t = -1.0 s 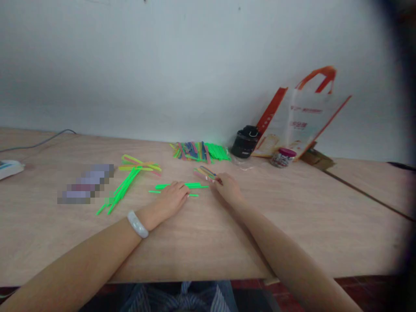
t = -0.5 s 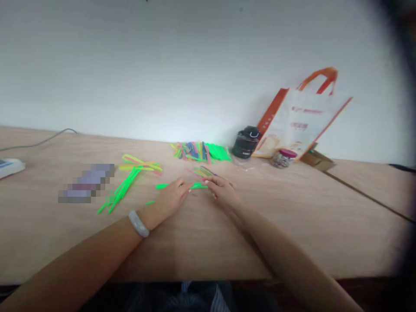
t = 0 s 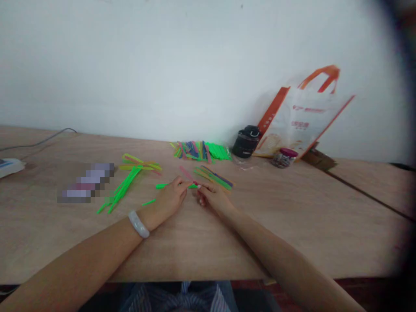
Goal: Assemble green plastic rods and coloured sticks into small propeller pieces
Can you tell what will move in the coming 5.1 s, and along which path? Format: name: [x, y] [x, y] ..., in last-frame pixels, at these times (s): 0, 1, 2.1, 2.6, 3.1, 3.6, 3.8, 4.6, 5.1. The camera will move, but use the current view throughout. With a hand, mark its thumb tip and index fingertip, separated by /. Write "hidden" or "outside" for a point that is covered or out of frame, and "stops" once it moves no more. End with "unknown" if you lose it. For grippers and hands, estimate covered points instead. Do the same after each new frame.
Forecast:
pink propeller blade: [195, 184] [193, 185] [138, 161] stops
green plastic rod: [169, 195] [168, 196] [120, 186] hidden hidden hidden hidden hidden hidden
orange propeller blade: hidden hidden hidden hidden hidden [213, 177] [213, 178] [197, 188] [194, 185]
green plastic rod: hidden hidden hidden hidden hidden [187, 195] [188, 193] [168, 194] [167, 195]
left hand: [185, 189]/[193, 184] [185, 189]/[192, 185] [136, 165]/[136, 164] [186, 191]/[189, 185] [192, 197]/[192, 193] [202, 197]/[200, 194] [200, 194]/[200, 194] [189, 188]/[192, 188] [188, 187]/[190, 188]
right hand: [197, 186]/[192, 188] [195, 190]/[187, 184] [210, 177]/[206, 174] [214, 182]/[213, 182] [214, 181]/[214, 182] [212, 179]/[209, 177] [212, 178]/[207, 177] [196, 188]/[191, 189] [196, 191]/[188, 191]

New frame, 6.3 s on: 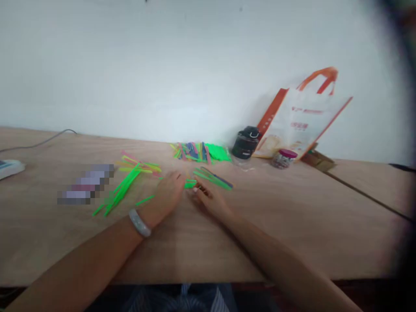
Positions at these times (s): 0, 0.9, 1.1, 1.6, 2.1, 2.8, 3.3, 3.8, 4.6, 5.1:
orange propeller blade: [184, 176] [139, 165] [140, 165] [141, 166] [141, 166] [141, 166] [141, 166] [141, 166] hidden hidden
green plastic rod: [161, 192] [121, 192] hidden hidden hidden hidden hidden hidden hidden hidden
green propeller blade: hidden hidden hidden [210, 179] [210, 180] [200, 187] [197, 185] [196, 185] [139, 164] hidden
green plastic rod: hidden hidden hidden [178, 189] [179, 193] [173, 194] [170, 196] [169, 197] [120, 190] hidden
left hand: [183, 181]/[184, 182] [136, 162]/[133, 168] [150, 160]/[146, 162] [189, 195]/[186, 194] [192, 193]/[191, 193] [191, 189]/[193, 189] [189, 189]/[190, 192] [189, 190]/[192, 189] [136, 170]/[137, 170] [153, 164]/[152, 161]
right hand: [196, 188]/[190, 178] [208, 178]/[205, 175] [215, 179]/[212, 177] [214, 183]/[214, 183] [209, 182]/[207, 182] [201, 185]/[198, 189] [198, 189]/[194, 192] [198, 190]/[191, 189] [200, 183]/[195, 182] [217, 179]/[214, 176]

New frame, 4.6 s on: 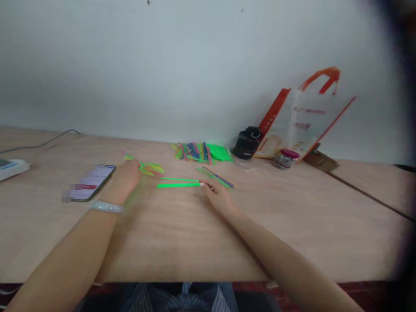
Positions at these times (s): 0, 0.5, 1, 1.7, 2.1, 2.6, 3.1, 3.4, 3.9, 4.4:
green propeller blade: hidden hidden [212, 178] [212, 178] [212, 180] [207, 180] [202, 182] [198, 185] [195, 185] [188, 176]
green plastic rod: hidden hidden hidden hidden [182, 196] [181, 193] [178, 194] [171, 195] [169, 196] [164, 194]
left hand: [139, 170]/[139, 169] [155, 164]/[154, 161] [188, 186]/[188, 180] [190, 195]/[189, 194] [192, 196]/[191, 195] [193, 191]/[194, 192] [190, 189]/[197, 183] [192, 188]/[194, 188] [189, 187]/[191, 190] [188, 185]/[188, 186]
right hand: [202, 183]/[197, 182] [218, 179]/[216, 176] [217, 181]/[216, 176] [215, 182]/[214, 181] [217, 181]/[213, 180] [208, 181]/[203, 179] [205, 185]/[198, 184] [200, 187]/[193, 187] [199, 191]/[189, 187] [196, 189]/[190, 180]

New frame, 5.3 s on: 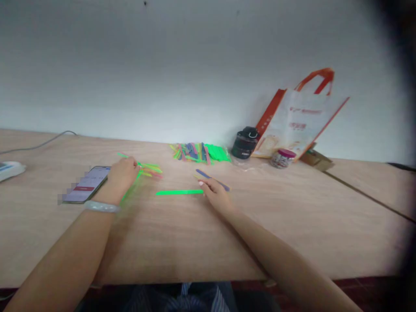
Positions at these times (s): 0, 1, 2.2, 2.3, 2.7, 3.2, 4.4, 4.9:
yellow propeller blade: [211, 182] [211, 183] [198, 186] [198, 186] [197, 186] [155, 164] [142, 167] [142, 167]
green plastic rod: [180, 194] [180, 197] [174, 197] [173, 197] [171, 199] [135, 190] hidden hidden
left hand: [138, 166]/[136, 168] [195, 200]/[192, 198] [189, 191]/[195, 188] [189, 191]/[195, 188] [189, 191]/[195, 188] [163, 170]/[167, 163] [190, 194]/[191, 190] [188, 197]/[189, 197]
right hand: [200, 182]/[197, 183] [214, 185]/[213, 185] [200, 187]/[193, 190] [200, 188]/[192, 189] [200, 189]/[191, 187] [202, 183]/[197, 180] [214, 182]/[212, 180] [213, 185]/[211, 186]

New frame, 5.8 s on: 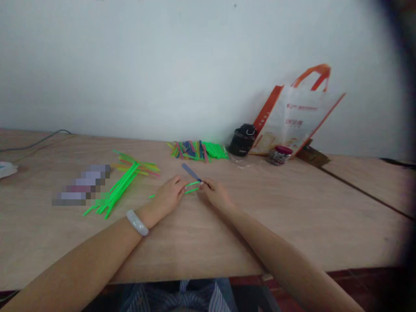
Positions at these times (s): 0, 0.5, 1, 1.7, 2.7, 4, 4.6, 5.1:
blue propeller blade: [199, 180] [193, 183] [191, 184] [190, 187] [138, 160] [134, 160] stops
green plastic rod: [174, 190] [166, 195] [163, 197] [162, 197] [122, 187] hidden hidden hidden
orange propeller blade: [209, 185] [209, 185] [209, 185] [209, 185] [207, 183] [200, 180] [197, 183] [195, 181]
left hand: [185, 188]/[189, 186] [186, 187]/[189, 186] [184, 187]/[188, 187] [184, 188]/[187, 189] [142, 166]/[141, 165] [189, 188]/[194, 185] [189, 187]/[194, 185] [186, 187]/[191, 184]
right hand: [202, 184]/[194, 182] [194, 187]/[185, 183] [194, 190]/[184, 185] [193, 193]/[183, 186] [203, 178]/[199, 175] [204, 184]/[199, 182] [200, 187]/[191, 187] [198, 185]/[190, 182]

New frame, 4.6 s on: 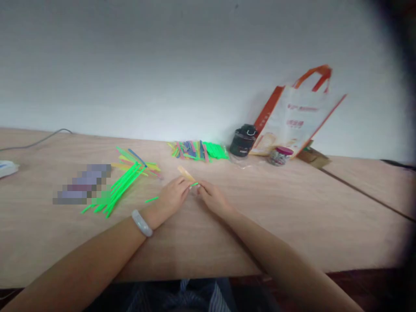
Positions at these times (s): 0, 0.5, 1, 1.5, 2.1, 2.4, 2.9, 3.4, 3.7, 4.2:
orange propeller blade: [198, 183] [196, 181] [195, 181] [194, 181] [170, 176] [159, 173] stops
green plastic rod: [172, 193] [169, 194] [168, 196] [168, 196] [156, 196] [149, 196] [148, 190] stops
right hand: [200, 187]/[191, 187] [198, 185]/[190, 182] [196, 188]/[188, 181] [196, 189]/[187, 182] [194, 188]/[191, 180] [194, 189]/[190, 184] [193, 192]/[189, 190] [188, 201]/[184, 199] stops

